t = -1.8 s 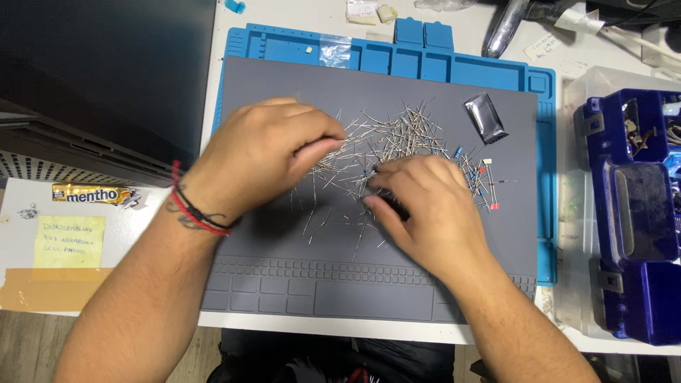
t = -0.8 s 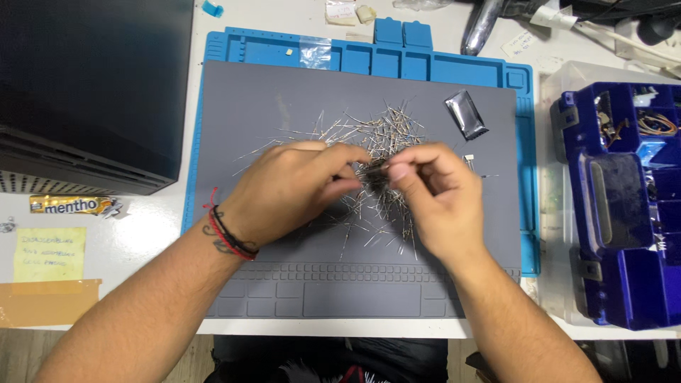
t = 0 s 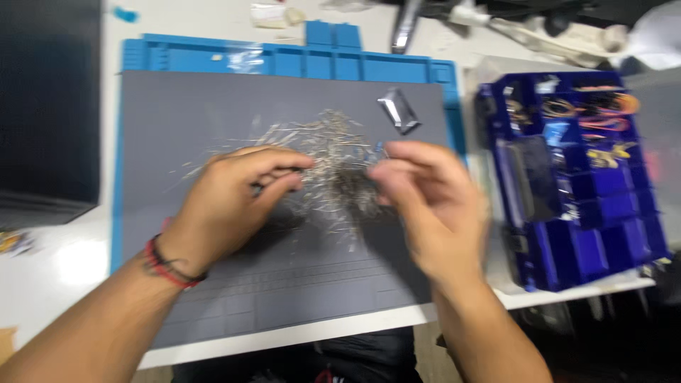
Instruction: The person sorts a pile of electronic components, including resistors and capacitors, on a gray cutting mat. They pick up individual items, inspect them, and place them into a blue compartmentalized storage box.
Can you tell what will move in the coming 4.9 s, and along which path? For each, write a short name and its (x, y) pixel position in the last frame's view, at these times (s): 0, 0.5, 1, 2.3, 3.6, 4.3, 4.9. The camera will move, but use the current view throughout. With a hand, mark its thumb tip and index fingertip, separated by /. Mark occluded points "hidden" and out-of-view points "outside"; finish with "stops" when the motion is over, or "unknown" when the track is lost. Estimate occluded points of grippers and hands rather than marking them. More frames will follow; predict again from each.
small wire-lead component: (372, 168) (627, 165) hidden hidden hidden hidden hidden
thin axial-lead resistor: (301, 172) (309, 185) (309, 186) (319, 191) (322, 195) (322, 197) (315, 192)
left hand: (300, 181)/(311, 166) (305, 194)/(303, 182) (303, 193)/(304, 184) (307, 193)/(309, 197) (314, 201)/(313, 205) (312, 203)/(311, 207) (313, 195)/(311, 188)
right hand: (388, 173)/(392, 150) (632, 170)/(653, 162) (654, 154)/outside (332, 184)/(330, 191) (333, 189)/(333, 190) (340, 185)/(342, 191) (317, 203)/(322, 181)

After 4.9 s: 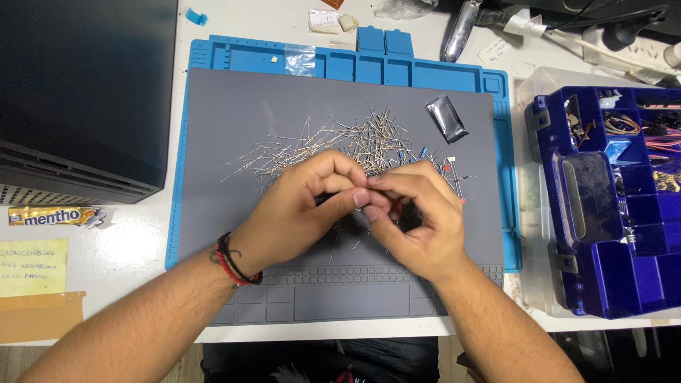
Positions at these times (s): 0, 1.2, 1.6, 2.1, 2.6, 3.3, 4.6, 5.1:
thin axial-lead resistor: (367, 193) (378, 197) (373, 196) (377, 187) (382, 201) (381, 207) (386, 215) (431, 201)
left hand: (366, 196)/(364, 188) (368, 199)/(376, 199) (366, 199)/(370, 196) (357, 186)/(361, 186) (370, 207)/(375, 202) (370, 215)/(375, 209) (370, 217)/(375, 217) (364, 199)/(362, 194)
right hand: (367, 203)/(374, 183) (379, 194)/(387, 196) (381, 193)/(384, 195) (402, 184)/(403, 189) (381, 199)/(393, 191) (386, 206)/(398, 207) (386, 211)/(392, 213) (441, 204)/(457, 206)

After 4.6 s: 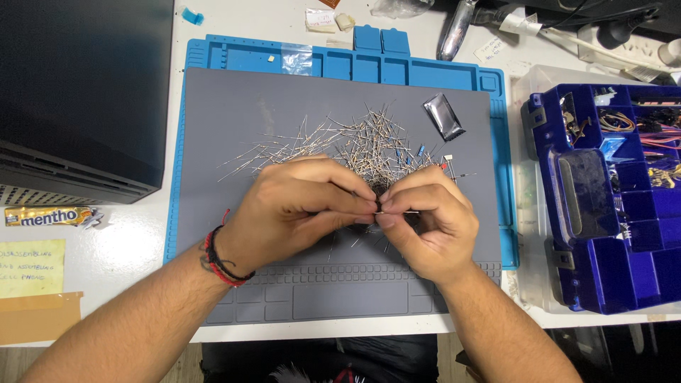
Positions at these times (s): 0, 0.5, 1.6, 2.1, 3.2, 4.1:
thin axial-lead resistor: (383, 213) (428, 199) hidden hidden hidden hidden
left hand: (367, 215)/(372, 215) (361, 197)/(359, 192) (259, 134)/(242, 138) (233, 165)/(223, 177) (283, 161)/(273, 172) (352, 193)/(343, 196)
right hand: (383, 209)/(389, 211) (438, 201)/(453, 203) (607, 198)/(603, 181) (356, 190)/(351, 192) (370, 179)/(362, 182) (361, 190)/(359, 188)

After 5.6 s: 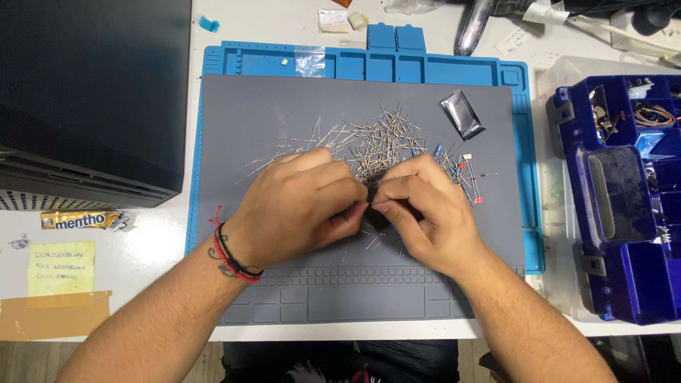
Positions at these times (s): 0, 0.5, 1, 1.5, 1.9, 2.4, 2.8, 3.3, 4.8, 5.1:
thin axial-lead resistor: (370, 203) (371, 205) (379, 199) (380, 188) (377, 189) (384, 193) (382, 193) (383, 203) (510, 199) outside
left hand: (361, 195)/(350, 203) (366, 194)/(360, 195) (374, 196)/(374, 192) (379, 198)/(371, 187) (365, 184)/(369, 184) (366, 190)/(370, 189) (359, 187)/(368, 189) (369, 199)/(378, 198) (352, 169)/(352, 167) (350, 159)/(345, 164)
right hand: (381, 198)/(378, 200) (382, 211)/(398, 190) (368, 212)/(390, 197) (387, 185)/(386, 184) (380, 191)/(386, 184) (405, 189)/(402, 192) (395, 199)/(405, 174) (390, 199)/(393, 195) (502, 197)/(520, 201) outside

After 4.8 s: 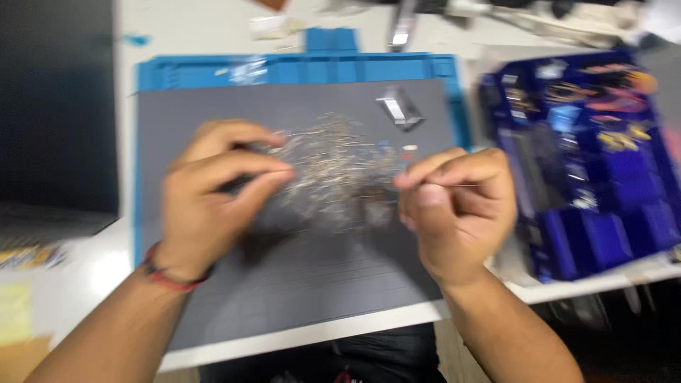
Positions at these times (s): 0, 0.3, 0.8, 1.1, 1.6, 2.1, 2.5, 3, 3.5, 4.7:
thin axial-lead resistor: (434, 184) outside hidden hidden hidden hidden hidden hidden hidden hidden
thin axial-lead resistor: hidden hidden hidden hidden (245, 235) (285, 173) (300, 168) (293, 173) (292, 176) (289, 170)
left hand: (288, 172)/(288, 170) (288, 162)/(282, 167) (230, 123)/(246, 136) (178, 98)/(168, 145) (210, 117)/(189, 168) (231, 149)/(256, 155) (297, 177)/(298, 171) (287, 177)/(281, 174) (278, 177)/(283, 183) (276, 170)/(277, 177)
right hand: (427, 183)/(444, 184) outside (640, 160)/(633, 137) (342, 227)/(332, 223) (271, 236)/(258, 235) (293, 172)/(293, 173) (306, 164)/(306, 166) (305, 166)/(308, 168) (304, 166)/(307, 171) (301, 164)/(300, 167)

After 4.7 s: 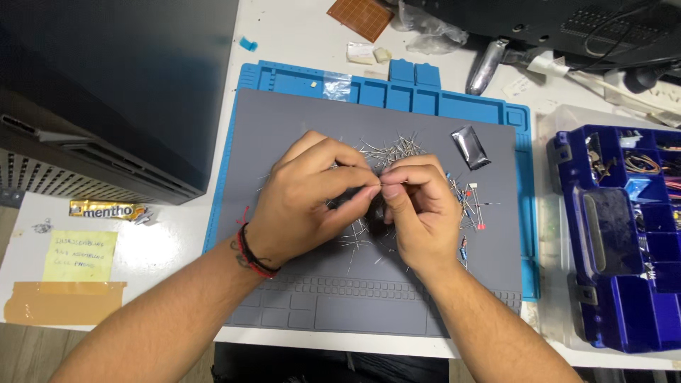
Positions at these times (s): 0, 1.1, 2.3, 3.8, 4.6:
thin axial-lead resistor: (381, 184) (375, 183) (374, 182) (385, 191) outside
left hand: (375, 182)/(375, 188) (366, 179)/(363, 188) (371, 176)/(370, 168) (384, 196)/(393, 194) (349, 149)/(345, 152)
right hand: (389, 181)/(386, 184) (402, 187)/(390, 177) (373, 194)/(384, 181) (384, 197)/(390, 187) outside

